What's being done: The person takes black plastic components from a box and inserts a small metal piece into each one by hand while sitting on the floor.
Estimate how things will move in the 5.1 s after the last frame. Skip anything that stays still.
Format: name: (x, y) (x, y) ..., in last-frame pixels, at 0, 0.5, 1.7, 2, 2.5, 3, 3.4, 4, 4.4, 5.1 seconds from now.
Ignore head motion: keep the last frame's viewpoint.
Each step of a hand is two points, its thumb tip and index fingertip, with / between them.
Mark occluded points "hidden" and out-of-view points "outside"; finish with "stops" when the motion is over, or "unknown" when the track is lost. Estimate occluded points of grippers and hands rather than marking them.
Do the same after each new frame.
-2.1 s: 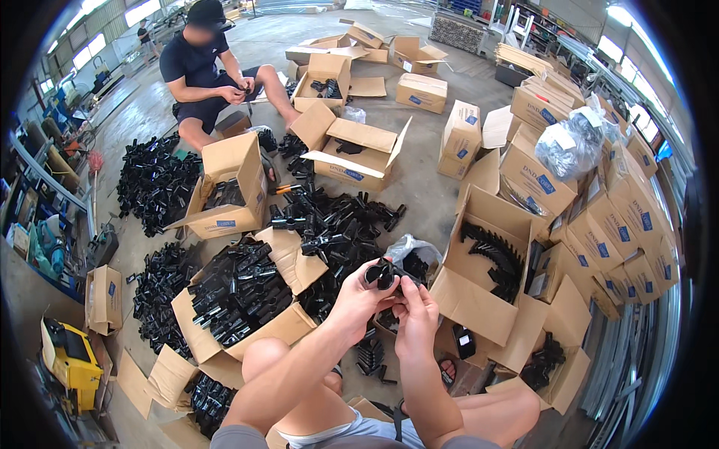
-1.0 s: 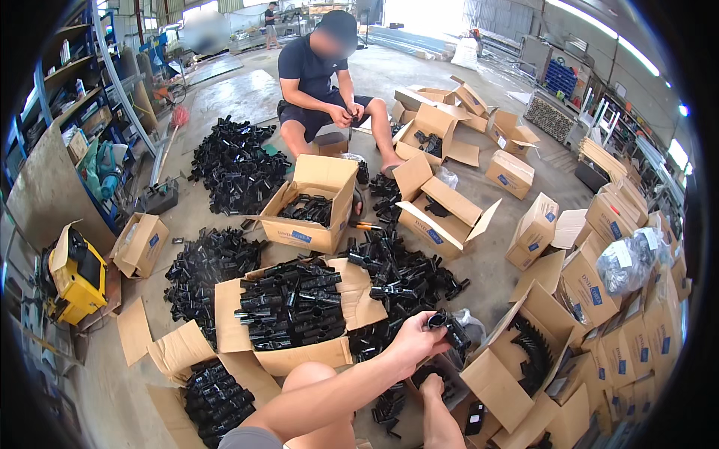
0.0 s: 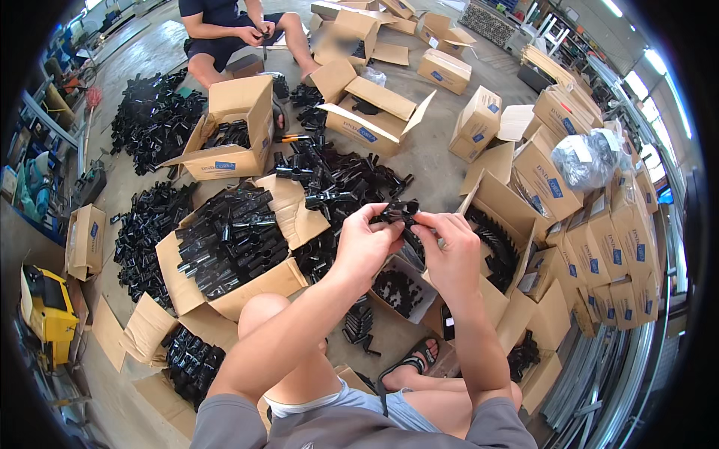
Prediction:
black pipe joint assembly: (399, 216) (396, 216) (403, 222) (405, 223) (407, 226) (410, 226) (414, 229) (449, 223) (450, 226) (446, 218)
small black nut: (411, 221) (405, 224) (411, 233) (412, 234) (413, 236) (418, 236) (420, 239) hidden hidden hidden
left hand: (404, 221)/(399, 212) (396, 227)/(393, 213) (401, 232)/(399, 220) (402, 235)/(399, 222) (402, 237)/(400, 224) (406, 238)/(403, 225) (409, 241)/(405, 228) (440, 242)/(437, 220) (438, 239)/(436, 220) (432, 231)/(432, 207)
right hand: (418, 229)/(419, 216) (411, 226)/(418, 220) (416, 235)/(424, 229) (415, 237)/(426, 232) (420, 242)/(427, 238) (417, 241)/(428, 238) (419, 242)/(431, 238) (467, 226)/(457, 214) (468, 236)/(461, 220) (476, 226)/(462, 215)

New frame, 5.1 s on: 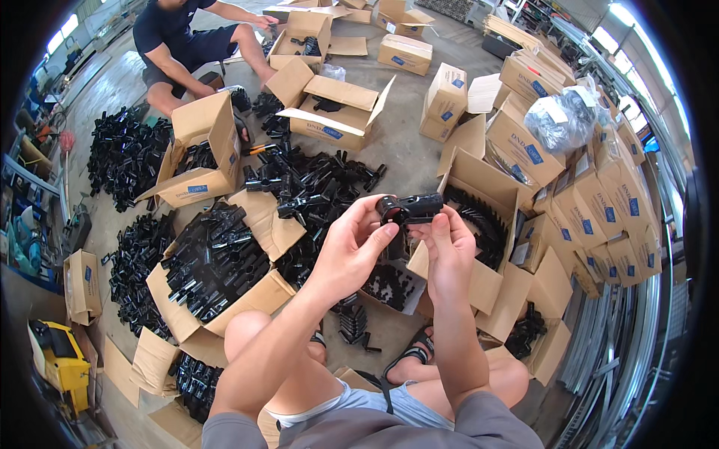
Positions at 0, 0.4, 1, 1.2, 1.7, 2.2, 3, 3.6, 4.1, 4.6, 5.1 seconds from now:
black pipe joint assembly: (409, 209) (411, 209) (389, 215) (381, 213) (349, 196) (340, 194) (366, 219) (378, 247) (372, 248) (371, 247) (384, 247)
small black bolt: hidden hidden hidden hidden hidden hidden (408, 254) (394, 239) (392, 238) (391, 238) (398, 238)
left hand: (394, 226)/(392, 199) (398, 227)/(393, 194) (387, 237)/(385, 203) (379, 234)/(377, 202) (349, 212)/(340, 183) (345, 215)/(324, 170) (364, 237)/(345, 184) (383, 264)/(388, 210) (385, 264)/(388, 210) (386, 262)/(386, 215) (390, 264)/(386, 222)
right hand: (442, 213)/(427, 202) (440, 210)/(424, 204) (418, 212)/(403, 200) (410, 211)/(397, 197) (405, 203)/(403, 206) (390, 226)/(394, 224) (413, 258)/(410, 247) (404, 243)/(410, 233) stops

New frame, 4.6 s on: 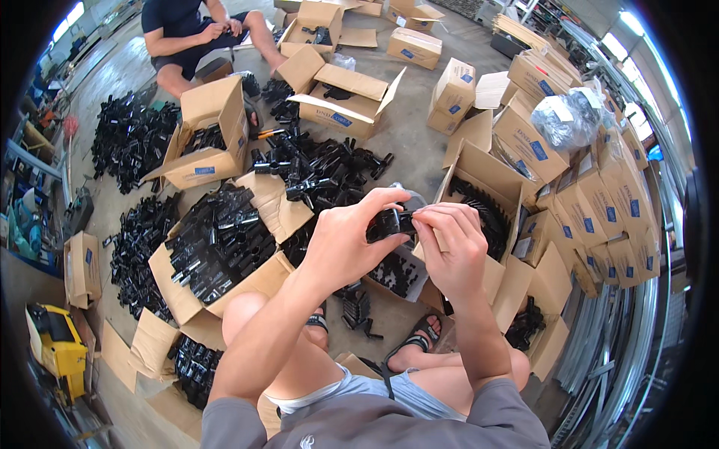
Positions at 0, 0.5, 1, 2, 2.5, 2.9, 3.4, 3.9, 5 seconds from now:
black pipe joint assembly: (388, 223) (399, 225) (398, 224) (366, 195) (369, 194) (368, 190) (372, 192) (369, 190) (379, 177)
small black nut: hidden hidden hidden hidden hidden hidden hidden (386, 257) (386, 190)
left hand: (400, 239)/(403, 193) (404, 241)/(403, 200) (402, 239)/(398, 196) (355, 184)/(356, 174) (362, 184)/(360, 173) (361, 184)/(359, 173) (368, 187)/(364, 175) (366, 183)/(361, 172) (370, 188)/(363, 169)
right hand: (419, 223)/(422, 216) (420, 224)/(423, 214) (420, 220)/(419, 211) (390, 275)/(390, 272) (389, 274)/(390, 274) (390, 270)/(393, 269) (380, 273)/(382, 268) (387, 260)/(389, 255) (388, 199)/(394, 187)

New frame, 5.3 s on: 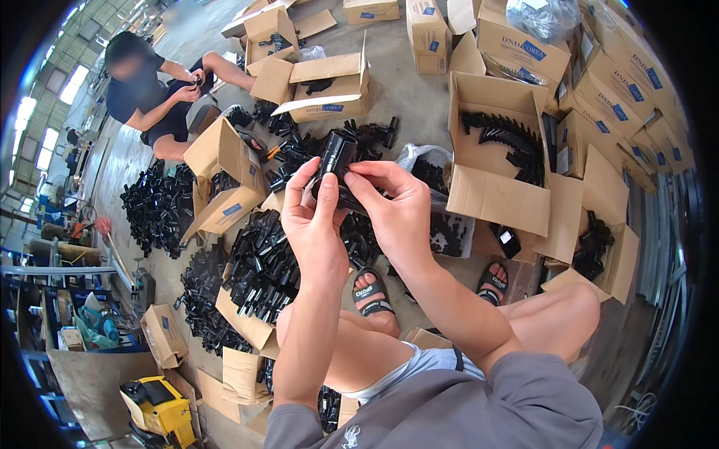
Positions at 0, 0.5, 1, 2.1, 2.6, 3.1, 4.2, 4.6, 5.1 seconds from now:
black pipe joint assembly: (335, 161) (340, 160) (345, 162) (352, 160) (351, 159) (353, 158) (358, 161) (363, 160) (366, 162)
small black nut: (347, 172) (355, 166) (360, 167) (362, 171) (361, 171) (366, 170) hidden hidden hidden
left hand: (332, 176)/(318, 161) (335, 176)/(322, 160) (339, 179)/(325, 160) (345, 178)/(332, 159) (349, 176)/(335, 158) (353, 177)/(338, 157) (359, 175)/(345, 157) (363, 176)/(351, 156) unknown
right hand: (355, 177)/(356, 168) (357, 174)/(358, 173) (360, 175)/(358, 173) (362, 177)/(362, 169) (363, 177)/(365, 167) (362, 175)/(364, 168) (375, 170)/(369, 166) stops

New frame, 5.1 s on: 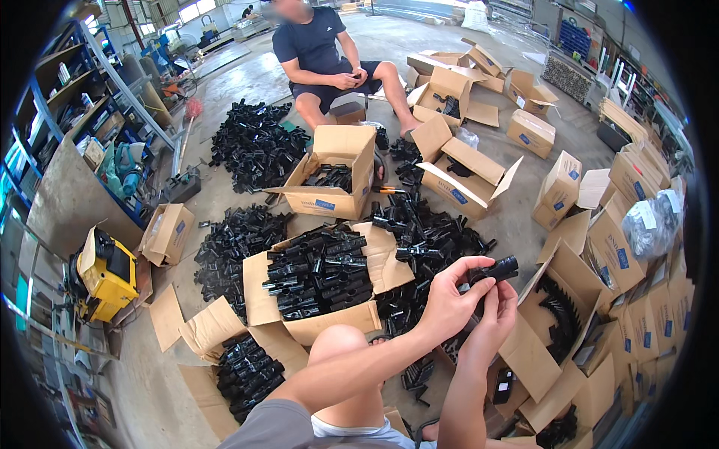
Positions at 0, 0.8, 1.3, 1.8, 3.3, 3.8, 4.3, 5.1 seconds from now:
black pipe joint assembly: (493, 273) (493, 305) (490, 320) (560, 437) hidden hidden hidden hidden
black pipe joint half: hidden hidden hidden hidden (556, 327) (557, 288) (484, 255) (480, 246)
right hand: (500, 285)/(493, 279) (494, 316)/(488, 294) (494, 325)/(486, 317) (578, 424)/(571, 426) (554, 327)/(554, 325) (566, 289)/(568, 280) (500, 259)/(497, 250) (411, 358)/(416, 354)

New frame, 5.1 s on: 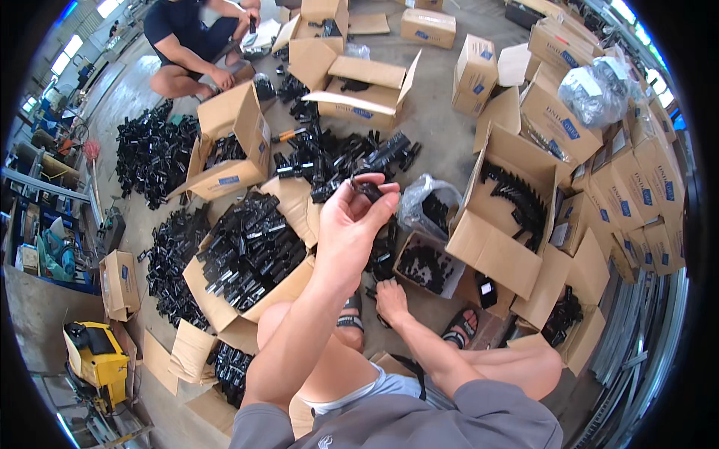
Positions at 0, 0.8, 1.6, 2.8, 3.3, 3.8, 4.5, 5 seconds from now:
black pipe joint half: (376, 166) (435, 215) (452, 209) (454, 225) (442, 221) (382, 182) (389, 174) (368, 165)
black pipe joint half: (382, 309) (437, 235) (457, 228) (451, 235) (439, 231) (381, 193) (390, 183) (369, 174)
left hand: (390, 197)/(383, 180) (419, 242)/(411, 210) (434, 251)/(433, 224) (439, 263)/(438, 242) (429, 257)/(427, 236) (383, 223)/(373, 196) (381, 210)/(373, 183) (370, 201)/(364, 179)
right hand: (378, 296)/(380, 290) (458, 238)/(452, 213) (470, 234)/(461, 216) (466, 241)/(460, 215) (481, 235)/(456, 210) (424, 239)/(422, 241) (433, 213)/(435, 209) (442, 189)/(445, 187)

